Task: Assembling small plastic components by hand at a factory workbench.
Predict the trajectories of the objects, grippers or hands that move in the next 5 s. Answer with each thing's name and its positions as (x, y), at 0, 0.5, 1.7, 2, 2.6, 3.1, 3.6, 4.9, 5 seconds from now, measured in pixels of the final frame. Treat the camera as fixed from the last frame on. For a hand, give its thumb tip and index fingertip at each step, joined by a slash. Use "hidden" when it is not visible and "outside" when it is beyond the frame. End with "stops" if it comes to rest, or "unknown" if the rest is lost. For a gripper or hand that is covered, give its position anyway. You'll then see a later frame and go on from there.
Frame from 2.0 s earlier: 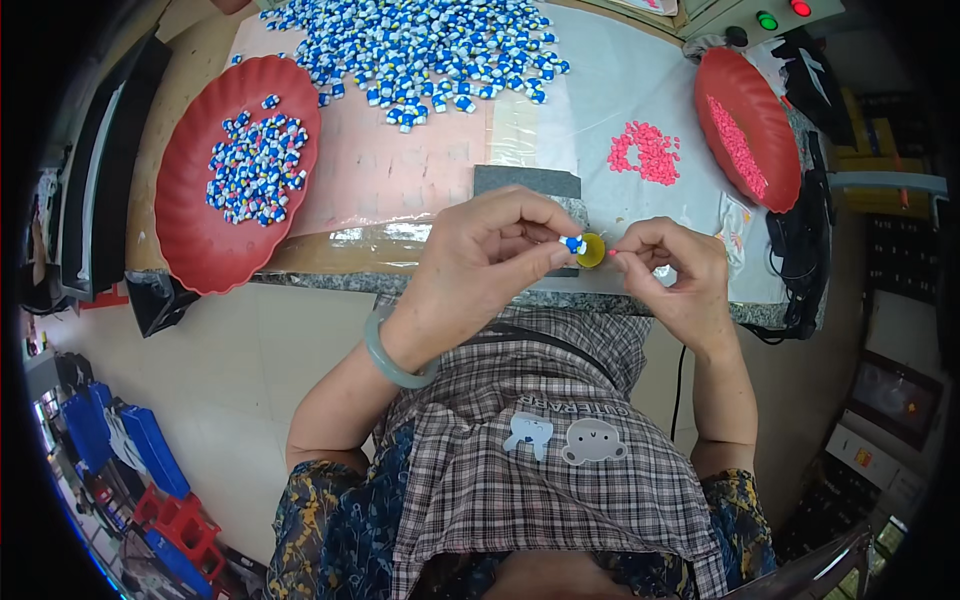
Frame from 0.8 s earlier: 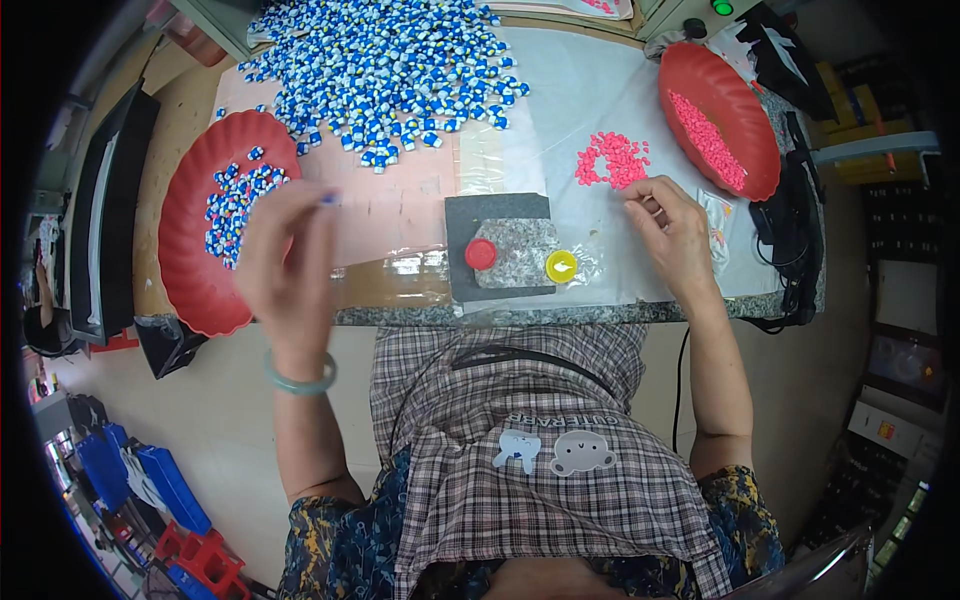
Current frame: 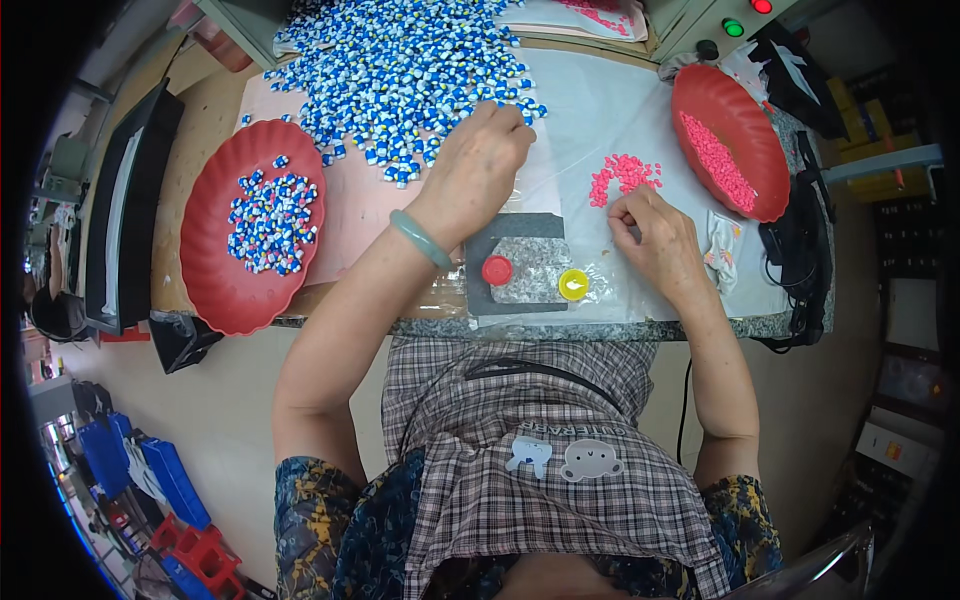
blue and white plastic piece: hidden hidden (568, 277) (570, 288) (574, 310) (539, 274) (538, 283) (570, 293) (568, 296)
left hand: (511, 150)/(525, 138) (514, 153)/(521, 145) (583, 277)/(583, 267) (585, 278)/(583, 272) (586, 286)/(585, 289) (524, 271)/(546, 256) (525, 284)/(540, 262) (560, 298)/(567, 286) (559, 299)/(566, 287)
right hand: (619, 220)/(623, 215) (624, 227)/(623, 222) (601, 279)/(609, 260) (601, 277)/(601, 269) (597, 283)/(601, 271) (600, 290)/(600, 279) (604, 287)/(600, 281) (579, 293)/(581, 286) (579, 292)/(579, 287)

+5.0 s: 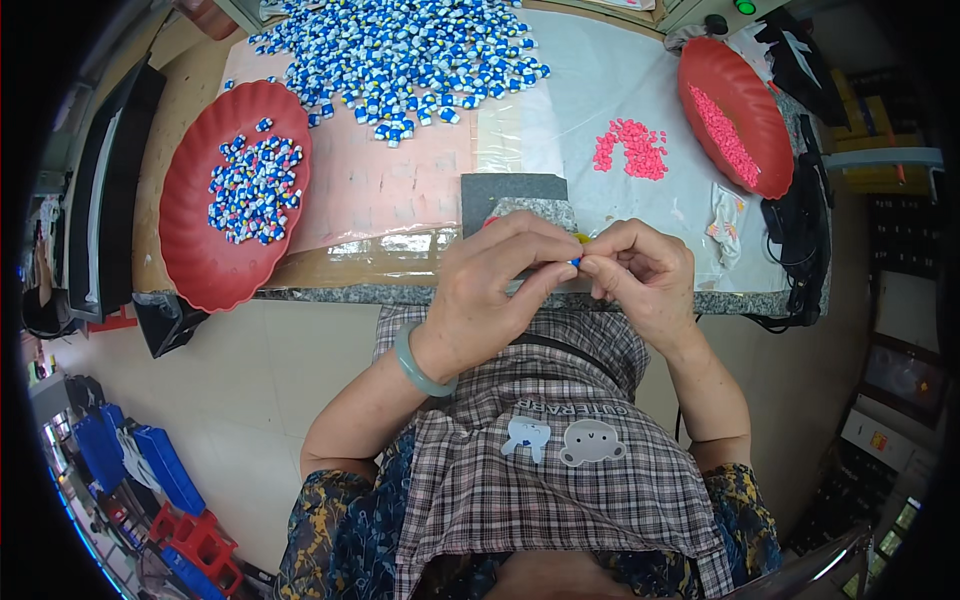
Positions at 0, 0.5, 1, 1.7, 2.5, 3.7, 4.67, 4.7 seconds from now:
blue and white plastic piece: (574, 262) (427, 194) hidden hidden hidden hidden hidden hidden
left hand: (565, 266)/(573, 253) (420, 205)/(418, 185) (359, 156)/(362, 128) (455, 121)/(461, 114) (466, 138)/(477, 124) (590, 242)/(587, 242) (535, 226)/(551, 215) (533, 228)/(548, 215)
right hand: (584, 259)/(585, 254) (572, 409)/(558, 402) outside (666, 182)/(665, 168) (635, 198)/(635, 187) (606, 247)/(609, 234) (613, 257)/(613, 246) (611, 258)/(610, 248)

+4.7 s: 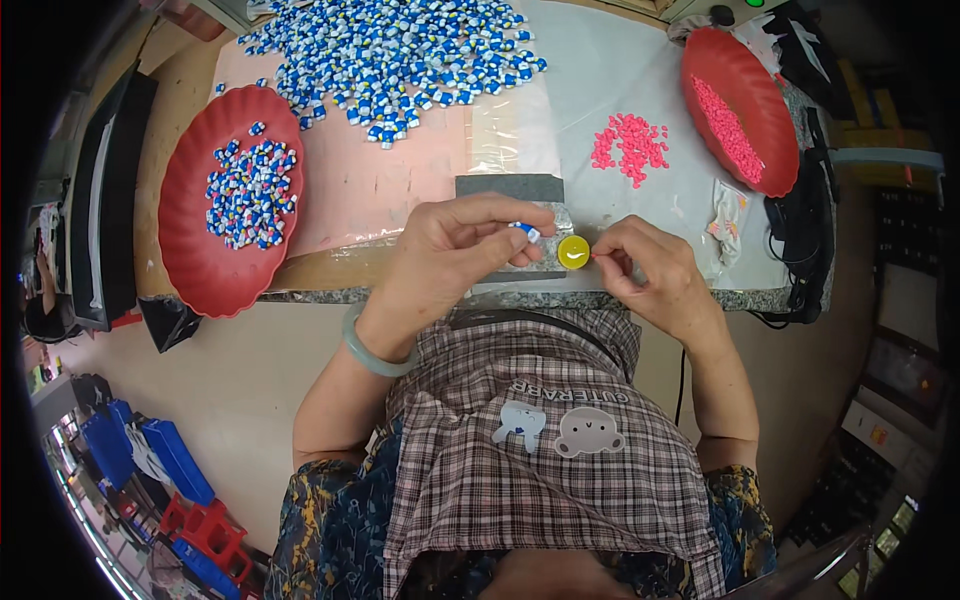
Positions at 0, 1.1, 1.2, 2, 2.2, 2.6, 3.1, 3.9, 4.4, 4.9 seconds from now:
blue and white plastic piece: (526, 232) (559, 251) (560, 251) (553, 267) (563, 253) (566, 252) (561, 259) hidden hidden hidden
left hand: (526, 234)/(542, 220) (548, 262)/(554, 237) (547, 261)/(555, 236) (550, 252)/(563, 242) (554, 256)/(570, 236) (558, 265)/(564, 238) (552, 270)/(562, 250) (281, 165)/(276, 143) (418, 135)/(420, 116) (429, 119)/(442, 101)
right hand: (608, 258)/(606, 248) (589, 258)/(589, 248) (589, 258)/(590, 248) (606, 255)/(607, 247) (602, 258)/(602, 250) (589, 258)/(591, 248) (582, 258)/(583, 251) (640, 192)/(645, 184) (648, 187)/(656, 186) (622, 211)/(624, 215)

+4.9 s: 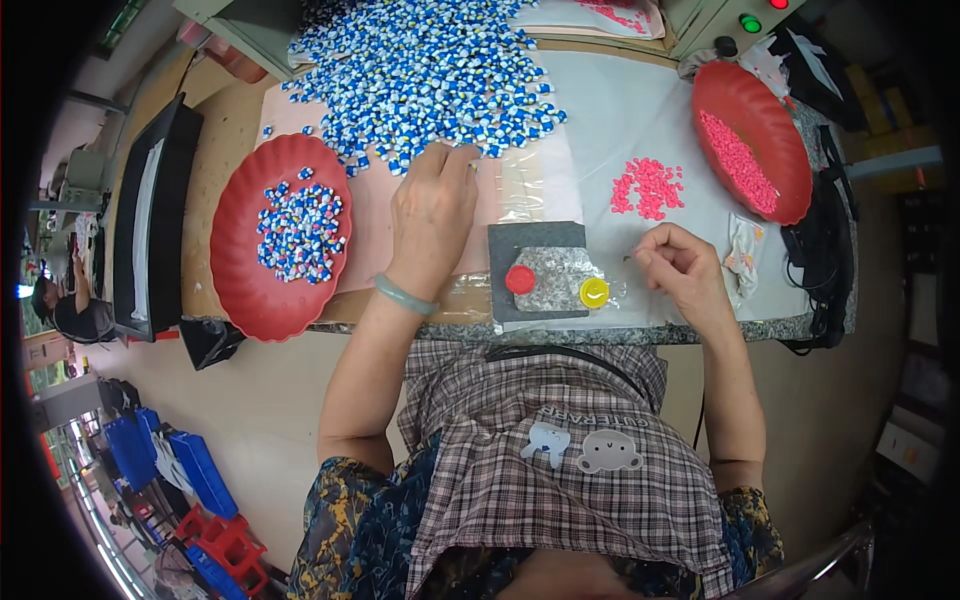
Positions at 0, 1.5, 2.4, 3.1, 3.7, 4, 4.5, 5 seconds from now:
blue and white plastic piece: hidden (592, 309) (568, 292) (558, 280) (585, 295) (582, 298) (582, 308) (578, 294)
tiny pink plastic part: (629, 256) (604, 295) (612, 295) (605, 295) (598, 294) (591, 300) hidden hidden
left hand: (463, 170)/(474, 154) (591, 297)/(595, 292) (566, 303)/(580, 280) (556, 294)/(568, 260) (581, 308)/(584, 280) (578, 309)/(582, 285) (575, 318)/(582, 303) (568, 301)/(581, 281)
right hand: (640, 251)/(642, 255) (611, 293)/(616, 285) (625, 298)/(625, 288) (623, 298)/(620, 288) (607, 295)/(610, 288) (600, 298)/(603, 291) (589, 313)/(609, 292) (630, 295)/(639, 281)

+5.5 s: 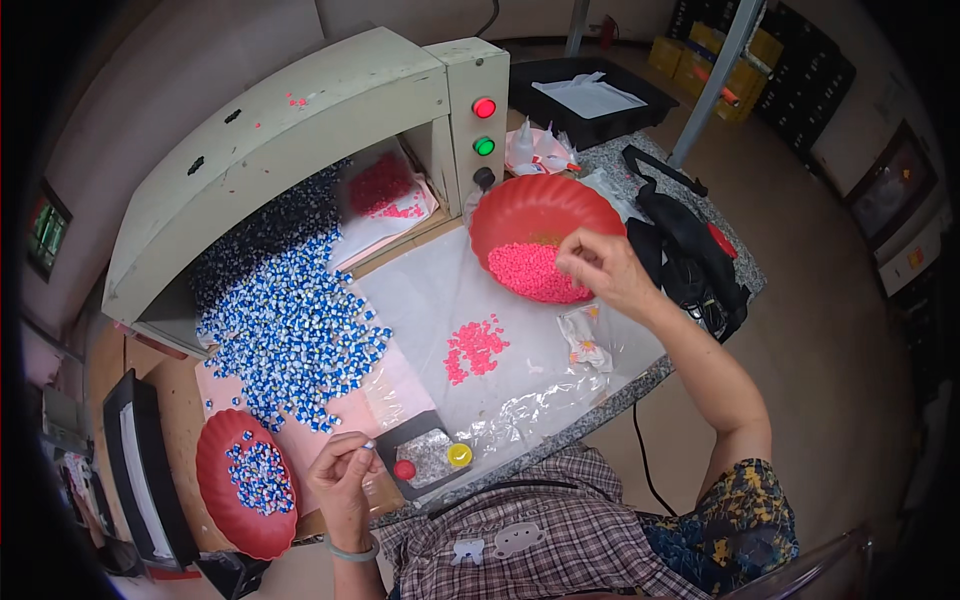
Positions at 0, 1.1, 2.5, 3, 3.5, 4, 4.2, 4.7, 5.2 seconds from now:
blue and white plastic piece: (369, 444) (335, 472) (341, 467) (341, 466) (345, 460) stops
left hand: (365, 449)/(363, 439) (337, 473)/(331, 460) (345, 471)/(338, 460) (344, 470)/(340, 459) (347, 462)/(345, 453) (343, 459)/(339, 445) stops
right hand: (560, 260)/(567, 259) (568, 161)/(566, 152) (569, 138)/(569, 131) (569, 151)/(572, 146) (568, 138)/(574, 137) (565, 140)/(570, 136) (561, 142)/(566, 137) (554, 120)/(552, 112) (540, 123)/(533, 116)

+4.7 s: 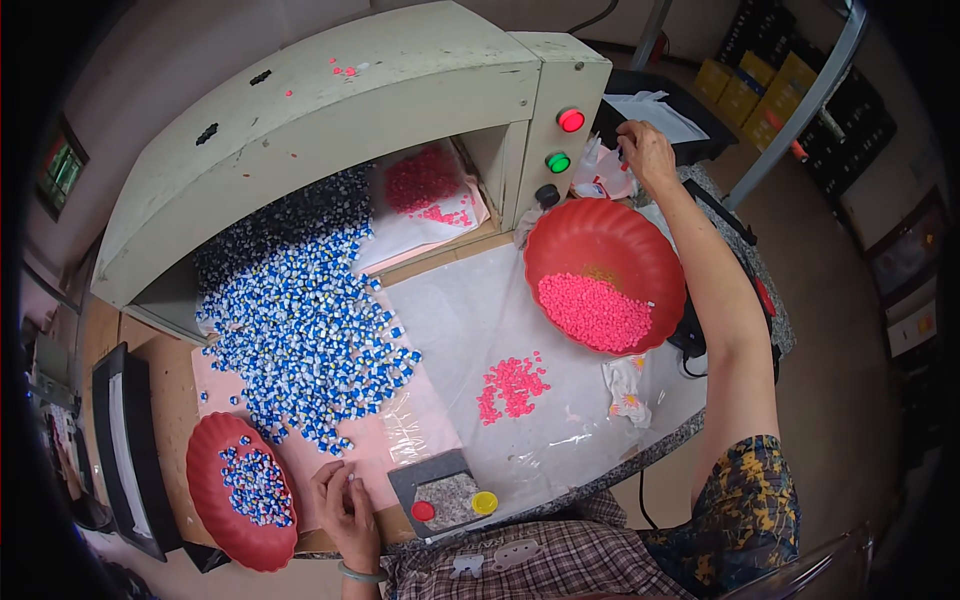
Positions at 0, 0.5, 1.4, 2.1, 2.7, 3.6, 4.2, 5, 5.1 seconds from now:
translucent glue bottle with nozzle: (615, 169) (608, 168) (632, 181) (586, 411) (583, 421) (574, 453) (571, 459) stops
right hand: (622, 139)/(622, 129) (606, 139)/(599, 130) (663, 151)/(665, 147) (610, 413)/(611, 402) (581, 438)/(574, 403) (558, 474)/(557, 432) stops

